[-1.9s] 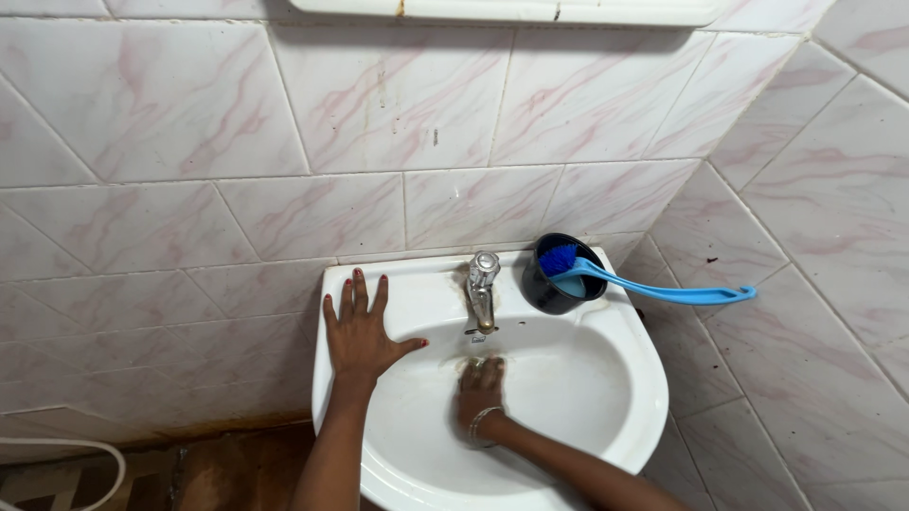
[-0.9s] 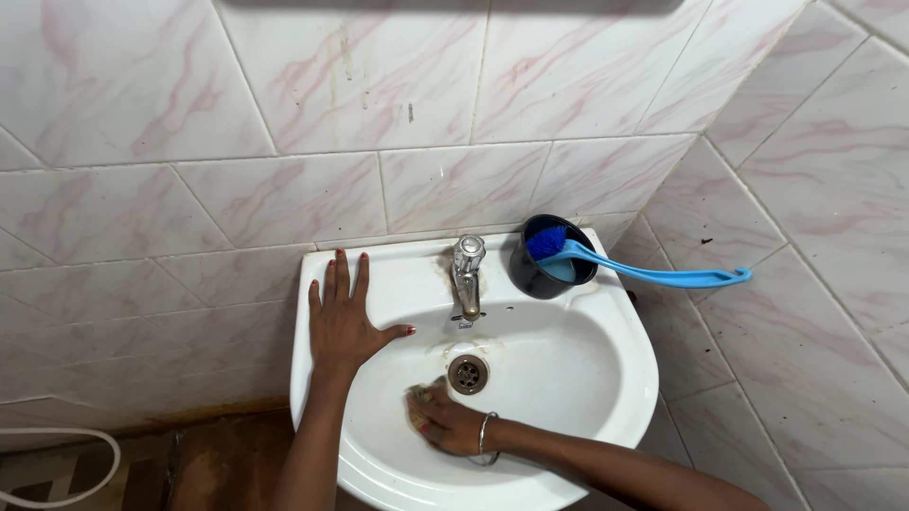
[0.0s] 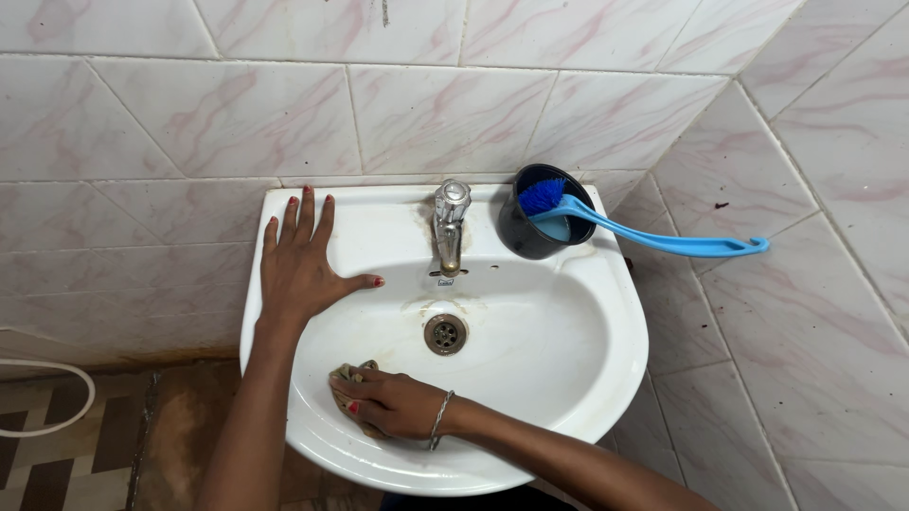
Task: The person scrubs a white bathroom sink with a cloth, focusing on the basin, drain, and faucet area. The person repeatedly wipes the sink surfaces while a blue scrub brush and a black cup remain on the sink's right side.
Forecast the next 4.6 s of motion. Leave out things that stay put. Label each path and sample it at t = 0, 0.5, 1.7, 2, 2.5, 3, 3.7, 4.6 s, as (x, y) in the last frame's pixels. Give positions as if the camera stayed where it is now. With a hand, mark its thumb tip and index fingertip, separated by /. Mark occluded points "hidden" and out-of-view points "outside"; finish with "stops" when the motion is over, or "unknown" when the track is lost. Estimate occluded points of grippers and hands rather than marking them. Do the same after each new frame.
small greenish scrubbing cloth: (352, 390) (538, 319) (342, 357) (422, 324) (402, 399) (506, 323) (490, 329) (383, 387)
left hand: (385, 288)/(326, 199) (384, 288)/(326, 199) (382, 282)/(329, 199) (383, 280)/(330, 201) (382, 280)/(337, 205) (383, 281)/(337, 207) (317, 222)/(292, 214) (327, 226)/(285, 208)
right hand: (363, 408)/(340, 388) (548, 346)/(540, 334) (355, 386)/(334, 352) (422, 355)/(415, 319) (423, 428)/(397, 414) (499, 349)/(488, 310) (496, 354)/(479, 323) (389, 407)/(370, 389)

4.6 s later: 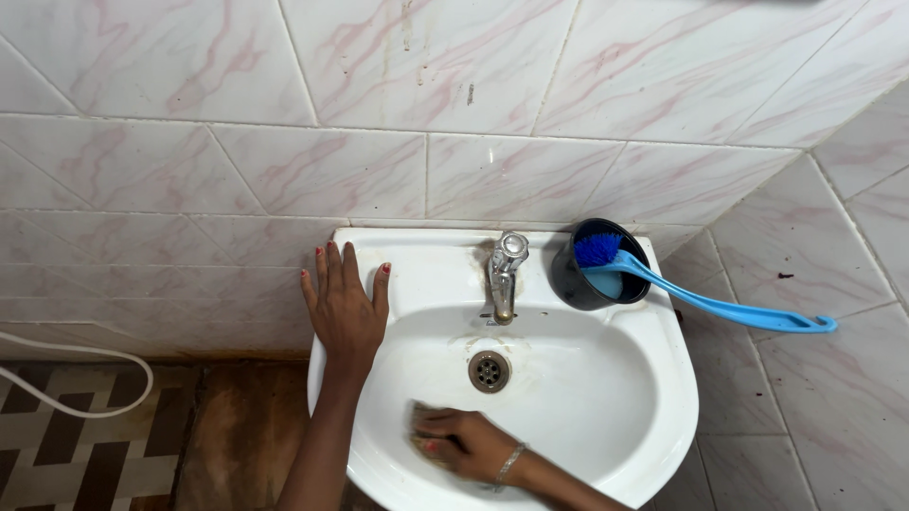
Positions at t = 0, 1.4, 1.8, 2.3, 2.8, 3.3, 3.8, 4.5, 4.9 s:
small greenish scrubbing cloth: (425, 424) (418, 434) (510, 370) (542, 386) (482, 364) (394, 426) (378, 374) (358, 305) (382, 258)
left hand: (384, 267)/(345, 247) (388, 270)/(349, 249) (388, 268)/(349, 247) (389, 270)/(351, 249) (387, 268)/(348, 248) (356, 264)/(334, 245) (324, 262)/(327, 233) (324, 268)/(331, 233) (359, 272)/(342, 235)
right hand: (430, 446)/(412, 426) (433, 469)/(408, 444) (521, 403)/(503, 381) (553, 422)/(536, 401) (481, 395)/(469, 366) (412, 447)/(383, 413) (331, 383)/(325, 353) (347, 328)/(343, 309) (372, 279)/(371, 255)

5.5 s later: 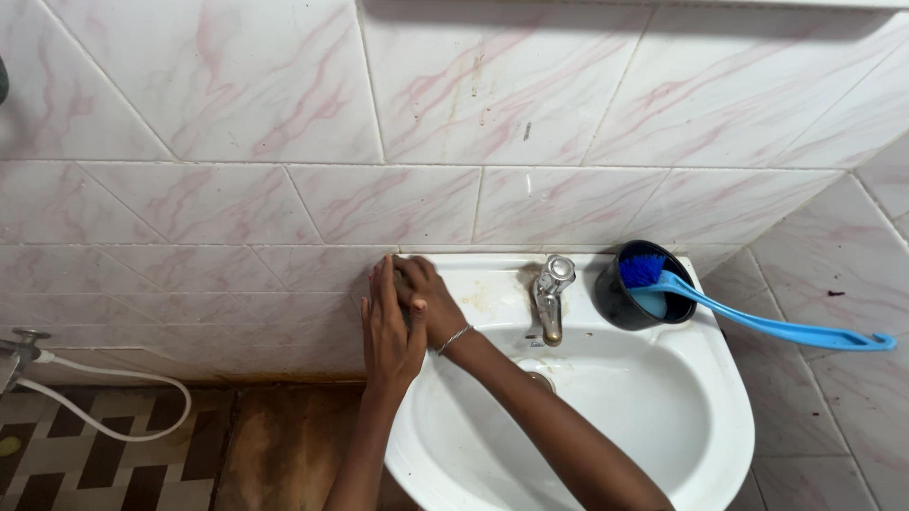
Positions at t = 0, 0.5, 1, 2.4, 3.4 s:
small greenish scrubbing cloth: (409, 275) (495, 276) (465, 280) (483, 320) (501, 398)
left hand: (422, 300)/(386, 258) (418, 298)/(391, 258) (436, 302)/(404, 261) (431, 300)/(405, 262) (458, 322)/(423, 274)
right hand: (396, 304)/(383, 271) (485, 296)/(485, 275) (461, 297)/(458, 277) (493, 356)/(474, 322) (505, 429)/(491, 405)

